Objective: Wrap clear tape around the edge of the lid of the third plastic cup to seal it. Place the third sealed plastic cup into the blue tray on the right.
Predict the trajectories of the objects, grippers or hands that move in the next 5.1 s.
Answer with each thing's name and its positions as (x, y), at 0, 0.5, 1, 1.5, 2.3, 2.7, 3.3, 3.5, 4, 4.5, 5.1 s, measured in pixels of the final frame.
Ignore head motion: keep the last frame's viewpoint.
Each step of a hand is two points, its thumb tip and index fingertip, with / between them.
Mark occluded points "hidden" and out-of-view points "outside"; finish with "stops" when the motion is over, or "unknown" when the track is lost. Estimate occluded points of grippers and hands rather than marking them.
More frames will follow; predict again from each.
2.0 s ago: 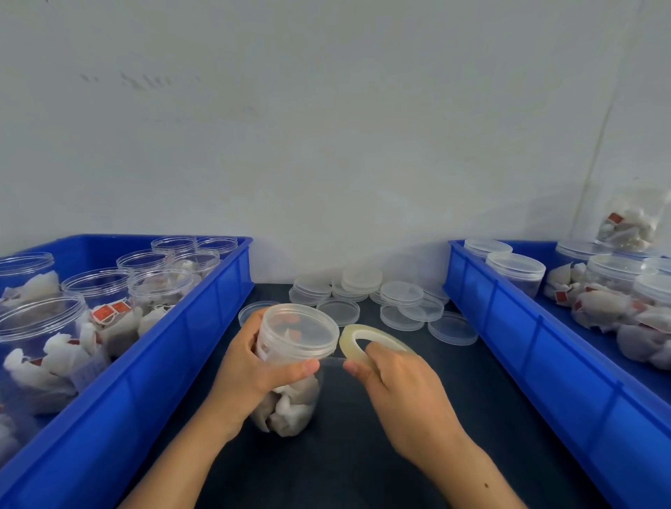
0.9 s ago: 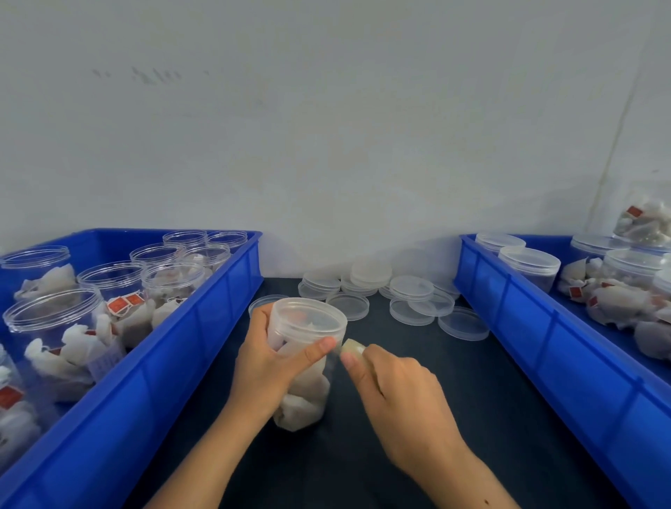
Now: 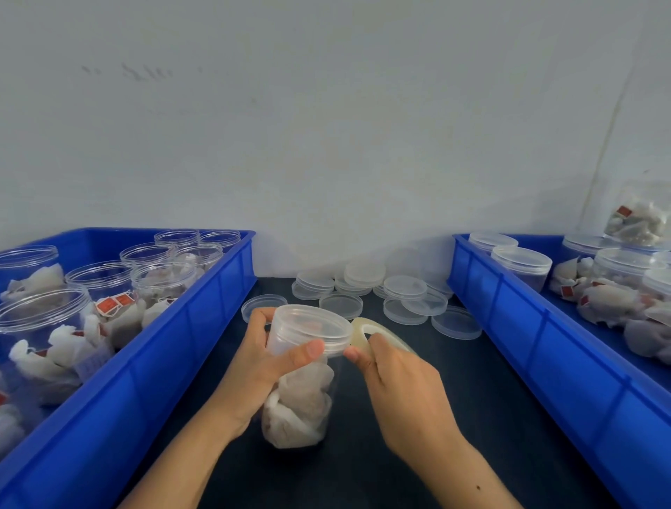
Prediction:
clear lidded cup of tea bags: (302, 376) (310, 371) (307, 367) (309, 359) (332, 341) (364, 349) (342, 343) (326, 343) (331, 363) (334, 363) (376, 294)
roll of clear tape: (381, 342) (378, 343) (374, 346) (390, 346) (388, 336) (481, 311) (407, 342) (385, 351) (379, 379) stops
left hand: (320, 358)/(298, 309) (360, 366)/(299, 304) (352, 367)/(312, 302) (367, 368)/(309, 300) (377, 367)/(321, 285) (409, 407)/(360, 296) (380, 378)/(327, 296) (377, 366)/(313, 295) (369, 362)/(325, 300) (354, 389)/(323, 299) (376, 317)/(357, 246)
right hand: (347, 348)/(373, 373) (350, 341)/(378, 377) (350, 350)/(373, 384) (357, 345)/(382, 378) (370, 344)/(406, 370) (472, 306)/(472, 340) (380, 326)/(396, 361) (365, 351)/(380, 379) (351, 342)/(350, 297) (356, 338)/(347, 300) (329, 293)/(393, 221)

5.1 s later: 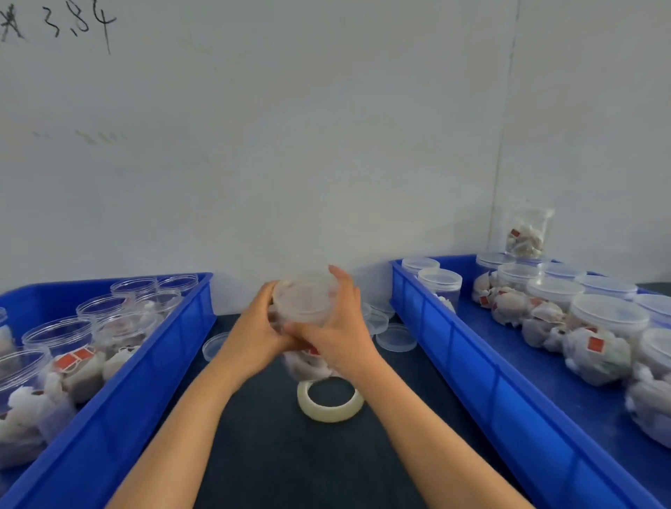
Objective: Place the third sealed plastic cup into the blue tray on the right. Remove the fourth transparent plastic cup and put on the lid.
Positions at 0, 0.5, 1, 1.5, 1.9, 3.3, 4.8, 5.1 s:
clear lidded cup of tea bags: (307, 325) (463, 251) (469, 316) (466, 313) (460, 305) stops
clear cup of tea bags with white label: (126, 346) (126, 346) (126, 346) (126, 346) (126, 346) (122, 341) (245, 372) (249, 372)
left hand: (316, 342)/(299, 285) (468, 257)/(448, 223) (462, 312)/(449, 294) (461, 313)/(438, 288) (324, 325)/(325, 319) (122, 357)/(111, 362) (281, 381)/(223, 369) (281, 387)/(225, 364)
right hand: (276, 328)/(326, 263) (437, 247)/(474, 213) (448, 302)/(476, 288) (453, 291)/(491, 282) (359, 293)/(356, 267) (121, 345)/(162, 298) (261, 350)/(269, 337) (299, 324)/(312, 312)

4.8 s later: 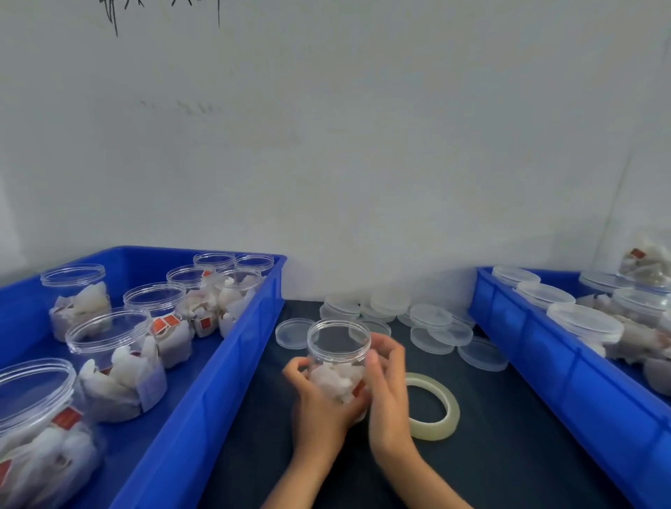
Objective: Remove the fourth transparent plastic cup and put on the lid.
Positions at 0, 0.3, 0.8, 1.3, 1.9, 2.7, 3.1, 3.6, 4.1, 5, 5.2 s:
clear cup of tea bags with white label: (339, 369) (338, 369) (339, 365) (352, 370) (366, 375) (358, 379) (365, 385) (373, 380) (366, 381) (370, 378) (388, 388)
translucent round plastic lid: (373, 329) (373, 329) (367, 330) (399, 370) (417, 361) (405, 360) (408, 366) (417, 375) (410, 373) (408, 361) (409, 355)
left hand: (371, 384)/(312, 362) (370, 390)/(313, 356) (370, 388)/(313, 353) (381, 401)/(334, 344) (388, 422)/(355, 346) (361, 383)/(342, 360) (355, 372)/(361, 375) (390, 398)/(342, 340) (361, 378)/(339, 350) (361, 374)/(345, 349) (392, 413)/(350, 331)
right hand: (361, 349)/(366, 335) (379, 323)/(392, 312) (356, 337)/(379, 313) (382, 398)/(405, 325) (418, 355)/(403, 332) (400, 360)/(402, 320) (404, 376)/(396, 328) (415, 342)/(391, 340) (413, 346)/(396, 319) (403, 347)/(400, 313) (402, 357)/(401, 313)

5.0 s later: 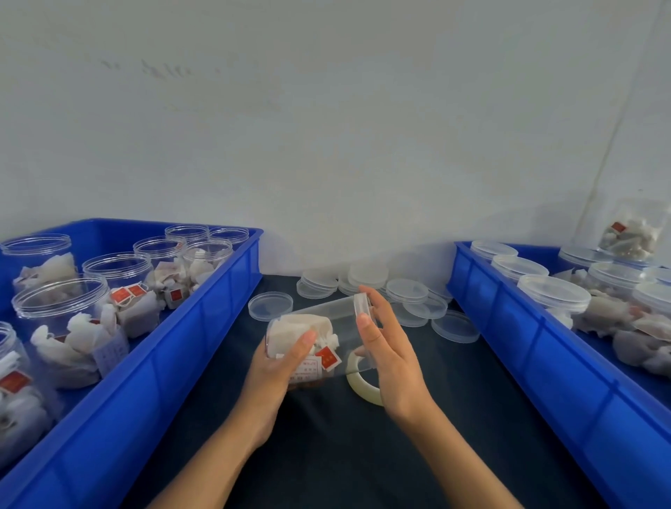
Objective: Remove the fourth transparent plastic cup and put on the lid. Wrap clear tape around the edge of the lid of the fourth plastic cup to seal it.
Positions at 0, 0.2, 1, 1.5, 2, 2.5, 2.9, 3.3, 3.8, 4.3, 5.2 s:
roll of clear tape: (375, 378) (375, 378) (380, 359) (362, 356) (359, 361) (366, 359) (357, 352) (381, 320) (383, 313) (384, 316) (372, 334)
clear cup of tea bags with white label: (317, 340) (334, 350) (300, 335) (300, 335) (300, 335) (300, 335) (300, 335) (300, 335) (320, 358) (321, 359) (316, 365)
translucent round plastic lid: (366, 327) (367, 321) (300, 300) (300, 300) (300, 300) (300, 300) (300, 300) (300, 300) (326, 307) (328, 310) (319, 316)
left hand: (314, 338)/(307, 317) (344, 377)/(310, 299) (316, 341)/(278, 302) (344, 370)/(341, 356) (332, 366)/(334, 370) (325, 356)/(327, 364) (338, 364)/(337, 355) (304, 322)/(251, 285) (341, 356)/(294, 285) (346, 360)/(296, 286) (356, 353)/(299, 303)
right hand: (356, 311)/(360, 280) (354, 321)/(360, 279) (359, 361)/(371, 372) (332, 386)/(333, 363) (327, 391)/(331, 372) (336, 367)/(364, 387) (348, 363)/(338, 366) (370, 332)/(369, 348) (362, 328)/(363, 343) (364, 327)/(361, 342) (347, 332)/(350, 348)

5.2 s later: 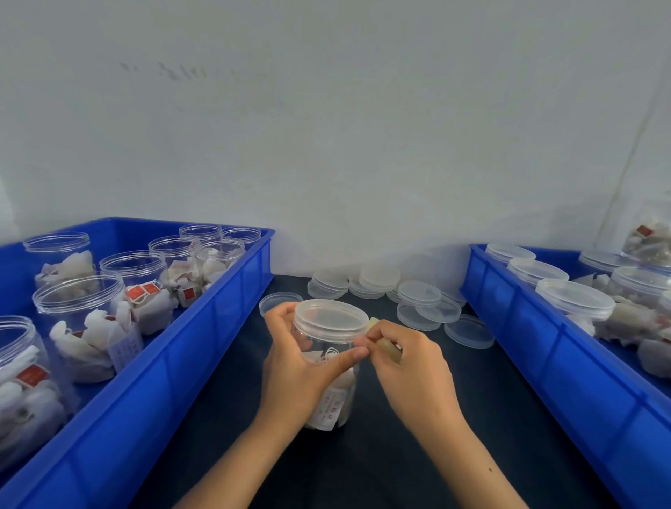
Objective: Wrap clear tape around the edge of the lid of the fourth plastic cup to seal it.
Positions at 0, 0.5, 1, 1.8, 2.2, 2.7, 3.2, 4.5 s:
roll of clear tape: (384, 337) (366, 347) (388, 339) (382, 345) (377, 346) (384, 338) (389, 336) (376, 348)
clear cup of tea bags with white label: (327, 367) (312, 367) (314, 371) (329, 377) (328, 365) (312, 367) (319, 369) (314, 364)
translucent round plastic lid: (330, 318) (321, 317) (328, 322) (338, 322) (338, 316) (315, 314) (326, 320) (314, 316)
left hand: (368, 356)/(310, 304) (346, 347)/(302, 301) (347, 355)/(310, 301) (342, 345)/(322, 312) (335, 322)/(323, 293) (339, 332)/(310, 303) (349, 344)/(313, 308) (345, 342)/(308, 310)
right hand: (359, 335)/(361, 351) (368, 342)/(370, 330) (371, 337)/(396, 368) (366, 336)/(386, 369) (351, 334)/(377, 370) (362, 337)/(395, 379) (364, 332)/(407, 369) (348, 343)/(390, 380)

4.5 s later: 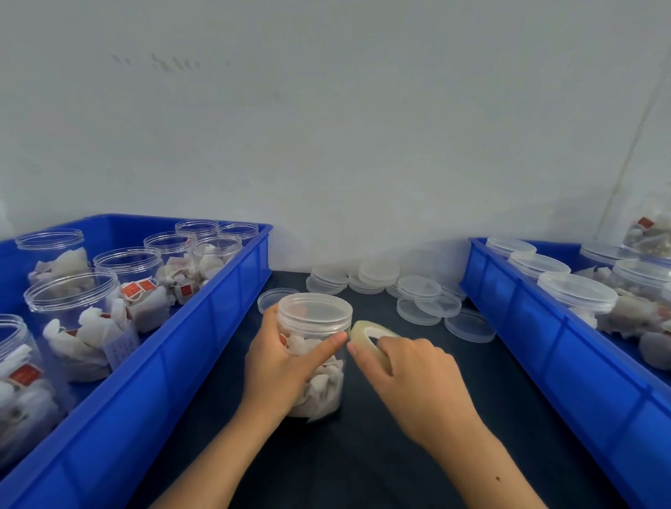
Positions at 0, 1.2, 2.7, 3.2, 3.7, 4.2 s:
roll of clear tape: (376, 343) (378, 339) (393, 334) (385, 341) (401, 331) (399, 329)
translucent round plastic lid: (313, 312) (331, 311) (332, 314) (320, 314) stops
left hand: (345, 338)/(307, 306) (333, 330)/(319, 302) (331, 332)/(320, 313) (349, 344)/(313, 304) (342, 351)/(317, 307) (335, 358)/(302, 305)
right hand: (348, 338)/(391, 375) (364, 327)/(393, 373) (359, 331)/(389, 364) (345, 343)/(384, 374) (369, 328)/(402, 362) (363, 340)/(384, 347)

